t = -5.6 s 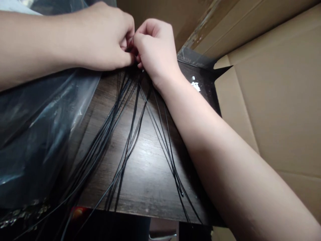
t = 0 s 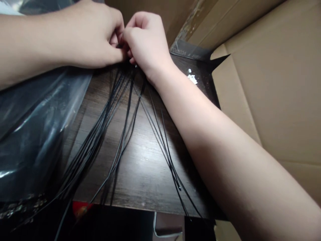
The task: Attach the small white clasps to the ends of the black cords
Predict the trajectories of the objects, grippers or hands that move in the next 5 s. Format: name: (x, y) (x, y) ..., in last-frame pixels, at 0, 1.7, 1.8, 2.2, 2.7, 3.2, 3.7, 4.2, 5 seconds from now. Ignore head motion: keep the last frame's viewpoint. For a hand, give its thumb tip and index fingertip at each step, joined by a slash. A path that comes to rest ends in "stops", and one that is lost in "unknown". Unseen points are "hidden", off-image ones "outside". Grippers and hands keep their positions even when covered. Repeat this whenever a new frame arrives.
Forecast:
bunch of black cords: (96, 134) (89, 126) (92, 125) (96, 132) (107, 132) (111, 132) stops
right hand: (126, 37)/(126, 38) (129, 32)/(128, 32) (131, 34)/(130, 34) (125, 30)/(126, 37) (121, 37)/(121, 42) (121, 41)/(117, 40) (121, 39)/(118, 36) (119, 40)/(118, 37) (128, 27)/(128, 22)

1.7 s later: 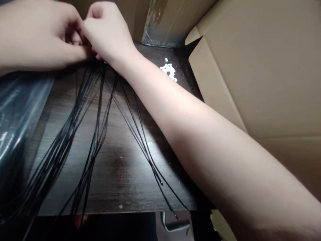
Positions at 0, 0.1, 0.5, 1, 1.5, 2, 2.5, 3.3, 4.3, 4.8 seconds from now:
bunch of black cords: (66, 134) (68, 133) (75, 139) (88, 138) (91, 137) (90, 136) (91, 137) (92, 136) (89, 133) (70, 144)
right hand: (87, 31)/(86, 31) (89, 33)/(88, 32) (83, 30)/(86, 37) (82, 38)/(83, 43) (82, 42)/(77, 41) (82, 40)/(77, 37) (80, 40)/(78, 38) (84, 26)/(83, 21) unknown

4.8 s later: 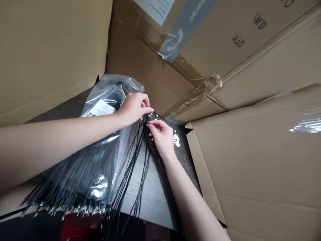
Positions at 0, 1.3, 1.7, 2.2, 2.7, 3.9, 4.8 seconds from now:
left hand: (153, 111)/(149, 110) (150, 115)/(152, 116) (150, 116)/(151, 116) (150, 116)/(151, 117) (151, 119)/(153, 119) (151, 119)/(150, 120) (151, 122)/(150, 122)
right hand: (149, 124)/(149, 123) (172, 129)/(168, 127) (169, 130)/(166, 130) (153, 124)/(150, 126) (155, 124)/(152, 126) (151, 127)/(149, 127) (157, 124)/(155, 125)

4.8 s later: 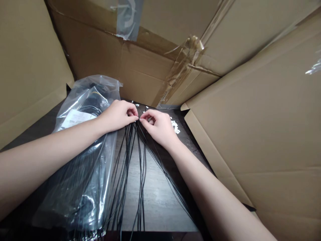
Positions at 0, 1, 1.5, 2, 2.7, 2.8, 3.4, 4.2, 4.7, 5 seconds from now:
small white clasp: hidden hidden hidden (161, 113) (143, 116) (143, 114) (142, 116) (141, 116) (144, 114) (143, 112)
right hand: (144, 118)/(142, 120) (165, 122)/(162, 118) (166, 122)/(159, 120) (167, 118)/(158, 115) (142, 114)/(146, 113) (143, 115)/(147, 110) (140, 116)/(143, 113) (138, 120)/(141, 114) (142, 114)/(142, 111) (143, 111)/(145, 111)

